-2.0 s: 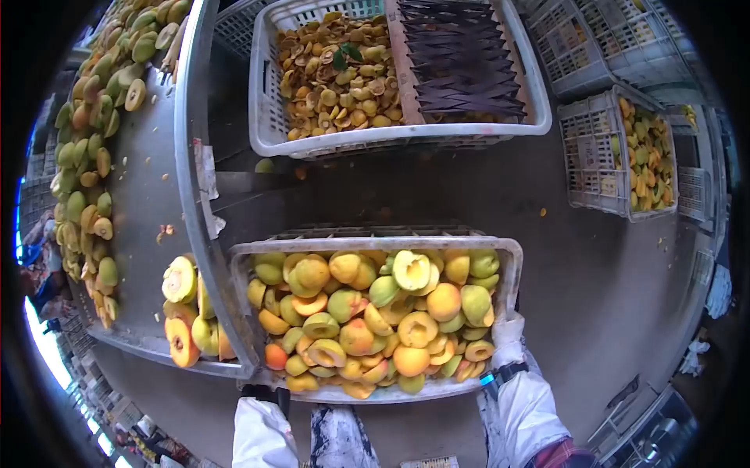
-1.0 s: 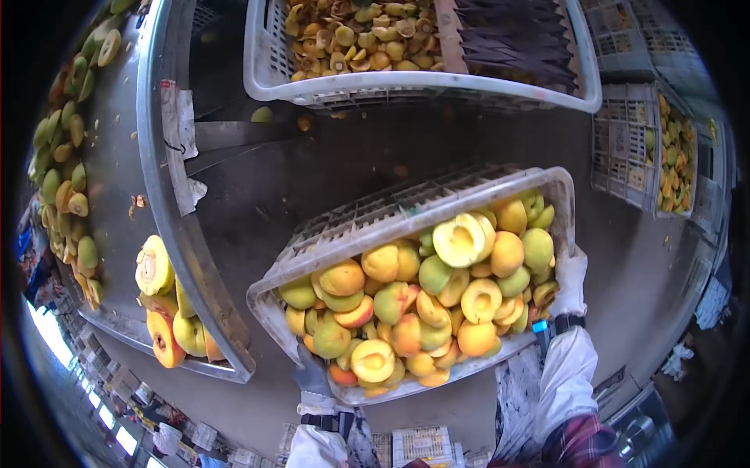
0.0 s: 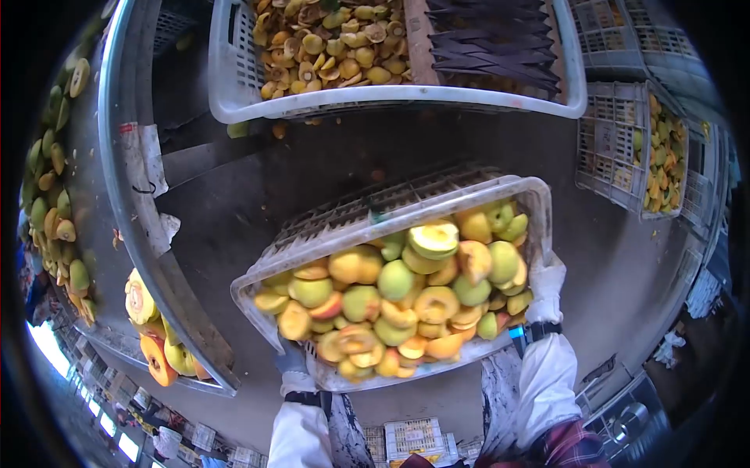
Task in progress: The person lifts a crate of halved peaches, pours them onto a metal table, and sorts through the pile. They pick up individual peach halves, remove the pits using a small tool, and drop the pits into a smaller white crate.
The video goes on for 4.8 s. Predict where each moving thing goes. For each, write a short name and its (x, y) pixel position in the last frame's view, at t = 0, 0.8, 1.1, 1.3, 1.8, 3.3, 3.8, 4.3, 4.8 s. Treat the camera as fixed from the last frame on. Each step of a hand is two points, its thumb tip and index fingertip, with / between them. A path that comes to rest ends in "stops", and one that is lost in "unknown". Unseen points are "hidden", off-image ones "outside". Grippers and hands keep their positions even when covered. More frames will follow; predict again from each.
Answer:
orange peach half: hidden hidden hidden hidden hidden (462, 235) (465, 242) (448, 245) (457, 239)
right hand: (536, 245)/(538, 250) (538, 240)/(540, 247) (536, 242)/(535, 249) (535, 259)/(531, 264) (531, 237)/(530, 242) (526, 237)/(528, 243) (528, 234)/(531, 243) (525, 235)/(529, 239) (527, 232)/(531, 237)

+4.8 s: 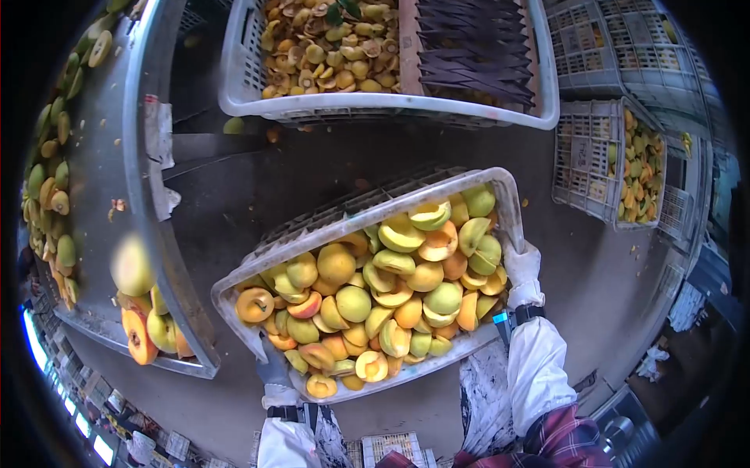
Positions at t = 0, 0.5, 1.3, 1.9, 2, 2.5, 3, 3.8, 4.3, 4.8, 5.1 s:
orange peach half: (437, 241) (414, 259) (430, 245) (429, 242) (429, 245) (422, 244) (422, 244) (422, 244) (422, 244) (422, 244) (420, 237)
green peach half: hidden hidden hidden hidden hidden hidden hidden hidden (485, 308) (484, 287) (492, 314)
left hand: (265, 338)/(272, 342) (260, 333)/(266, 337) (264, 337)/(262, 340) (260, 341)/(263, 343) (261, 355)/(255, 352) (320, 360)/(298, 352) (294, 378)/(279, 376) (379, 355)/(372, 350) (391, 363)/(377, 360) (391, 366)/(381, 366) (315, 345)/(308, 347)
right hand: (503, 237)/(507, 242) (496, 249)/(499, 257) (487, 241)/(492, 248) (491, 240)/(496, 245) (491, 240)/(495, 245) (536, 288)/(531, 287) (467, 373)/(468, 374) (415, 310)/(430, 286) (489, 329)/(508, 323) (482, 304)/(491, 298) (420, 255)/(439, 231)

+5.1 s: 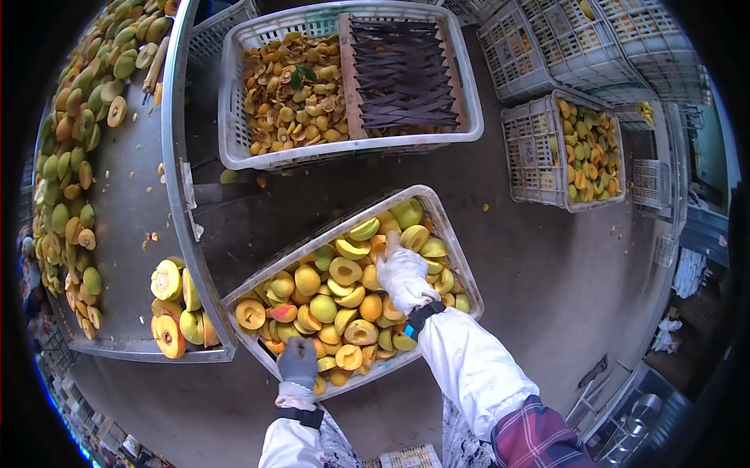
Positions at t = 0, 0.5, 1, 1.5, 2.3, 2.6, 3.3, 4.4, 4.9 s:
orange peach half: (381, 246) (445, 274) (419, 285) (373, 391) hidden hidden hidden hidden hidden
left hand: (311, 342)/(306, 346) (282, 358)/(281, 362) (258, 338)/(248, 336) (264, 332)/(256, 323) (332, 370)/(319, 372) (331, 358)/(318, 359) (322, 338)/(318, 337) (430, 330)/(424, 332) (416, 312)/(412, 286)
right hand: (380, 258)/(394, 238) (448, 275)/(454, 257) (424, 279)/(427, 268) (378, 384)/(379, 372) (330, 383)/(344, 378) (339, 363)/(348, 342) (347, 364)/(356, 358) (430, 322)/(436, 321) (421, 319)/(420, 311)

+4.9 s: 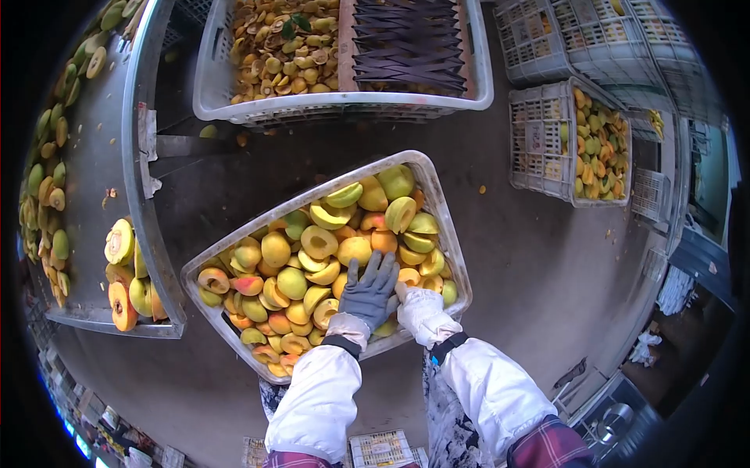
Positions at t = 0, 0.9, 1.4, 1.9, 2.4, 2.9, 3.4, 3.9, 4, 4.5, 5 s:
left hand: (396, 297)/(394, 266) (340, 292)/(325, 262) (293, 336)/(273, 312) (267, 294)/(246, 262) (276, 275)/(254, 243) (280, 300)/(257, 268) (295, 289)/(281, 258) (315, 351)/(314, 336) (315, 342)/(314, 331) (321, 362)/(316, 340) (231, 326)/(222, 325)
right hand: (402, 304)/(401, 296) (381, 226)/(389, 223) (307, 234)/(319, 225) (294, 239)/(319, 232) (339, 232)/(345, 228) (298, 263)/(321, 257) (302, 256)/(318, 254) (322, 312)/(336, 309) (320, 308)/(336, 307) (326, 333)/(336, 329) (458, 229)/(470, 226)

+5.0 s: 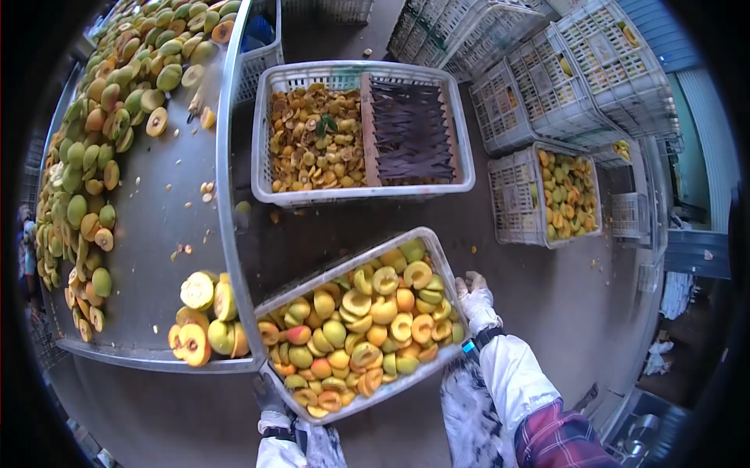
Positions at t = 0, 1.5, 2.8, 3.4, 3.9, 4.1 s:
white crate of pitted peach halves: (357, 328) hidden (638, 209) (635, 189) (609, 188) (607, 189)

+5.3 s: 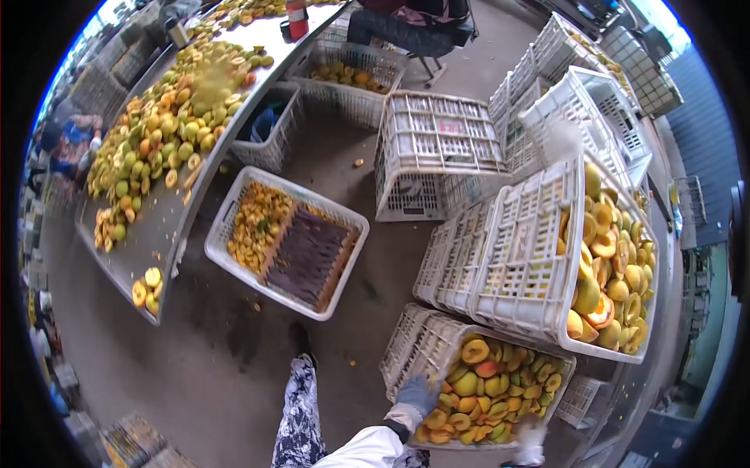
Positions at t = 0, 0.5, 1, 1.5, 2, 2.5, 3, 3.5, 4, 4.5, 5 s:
white crate of pitted peach halves: (486, 388) (488, 368) (488, 368) hidden hidden hidden hidden hidden hidden hidden hidden
empty white plastic crate: (439, 143) (439, 143) (393, 101) (145, 289) (172, 427) (228, 343) (232, 353) (232, 358) (232, 358) hidden hidden
heap of unpitted peach halves: (158, 135) (158, 135) (158, 135) (158, 135) (158, 135) (158, 135) (158, 135) (158, 135) (158, 135) (153, 150) (164, 164)

